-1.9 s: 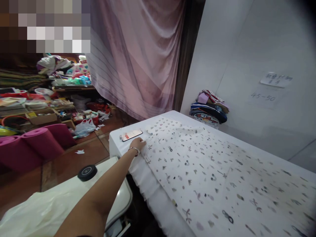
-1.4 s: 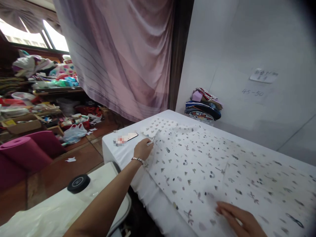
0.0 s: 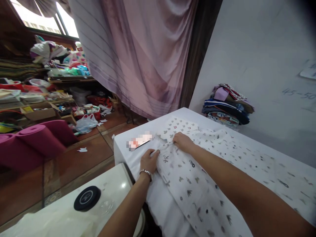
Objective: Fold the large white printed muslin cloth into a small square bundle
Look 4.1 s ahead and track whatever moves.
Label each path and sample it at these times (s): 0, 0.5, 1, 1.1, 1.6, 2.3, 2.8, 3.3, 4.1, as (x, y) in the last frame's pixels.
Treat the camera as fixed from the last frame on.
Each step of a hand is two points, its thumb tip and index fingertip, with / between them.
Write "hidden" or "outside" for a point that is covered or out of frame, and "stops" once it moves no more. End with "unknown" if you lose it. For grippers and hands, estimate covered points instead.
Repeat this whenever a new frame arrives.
large white printed muslin cloth: (215, 158) (219, 153) (204, 181) (203, 180) (211, 178) (237, 195) (242, 200) (231, 184) (203, 169)
right hand: (175, 143)/(174, 144) (175, 142)/(171, 141) (173, 142)/(172, 142) (174, 142)/(173, 141) (207, 134)/(206, 135) (251, 157)/(248, 154) (243, 151)/(245, 153) unknown

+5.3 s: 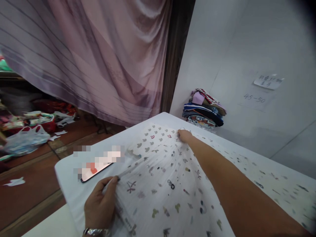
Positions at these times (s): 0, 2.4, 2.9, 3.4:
large white printed muslin cloth: (180, 188) outside (293, 236) outside
right hand: (181, 136)/(178, 135) outside outside outside

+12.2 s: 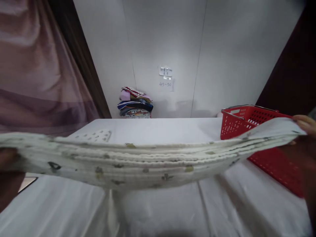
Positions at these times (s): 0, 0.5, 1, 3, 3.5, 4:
large white printed muslin cloth: (156, 165) (157, 116) (162, 137) (163, 168) (167, 162) (164, 156)
right hand: (282, 123)/(282, 117) (216, 81)/(218, 79) (211, 143)/(213, 142) (222, 169)/(222, 164) (194, 131)/(196, 133) (194, 126)/(197, 125)

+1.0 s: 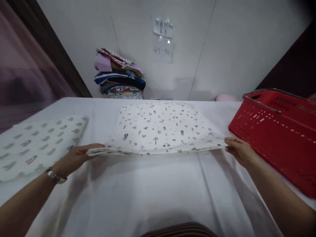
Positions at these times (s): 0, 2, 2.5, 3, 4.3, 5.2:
large white printed muslin cloth: (160, 128) (162, 165) (165, 156) (163, 150) (155, 151) (155, 151)
right hand: (227, 141)/(229, 139) (236, 172)/(233, 163) (197, 120)/(200, 121) (199, 114)/(201, 112) (176, 119)/(177, 114) (227, 156)/(222, 149)

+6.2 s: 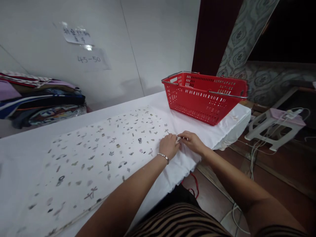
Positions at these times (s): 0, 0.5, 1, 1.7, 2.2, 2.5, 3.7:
left hand: (178, 143)/(176, 141) (175, 138)/(172, 143) (172, 136)/(174, 136) (179, 140)/(179, 142) (178, 143)/(179, 143) (170, 147)/(174, 143) (164, 156)/(164, 155)
right hand: (181, 140)/(176, 138) (177, 140)/(177, 140) (177, 138)/(179, 140) (181, 141)/(182, 142) (180, 138)/(181, 142) (181, 141)/(182, 141) (184, 141)/(184, 140)

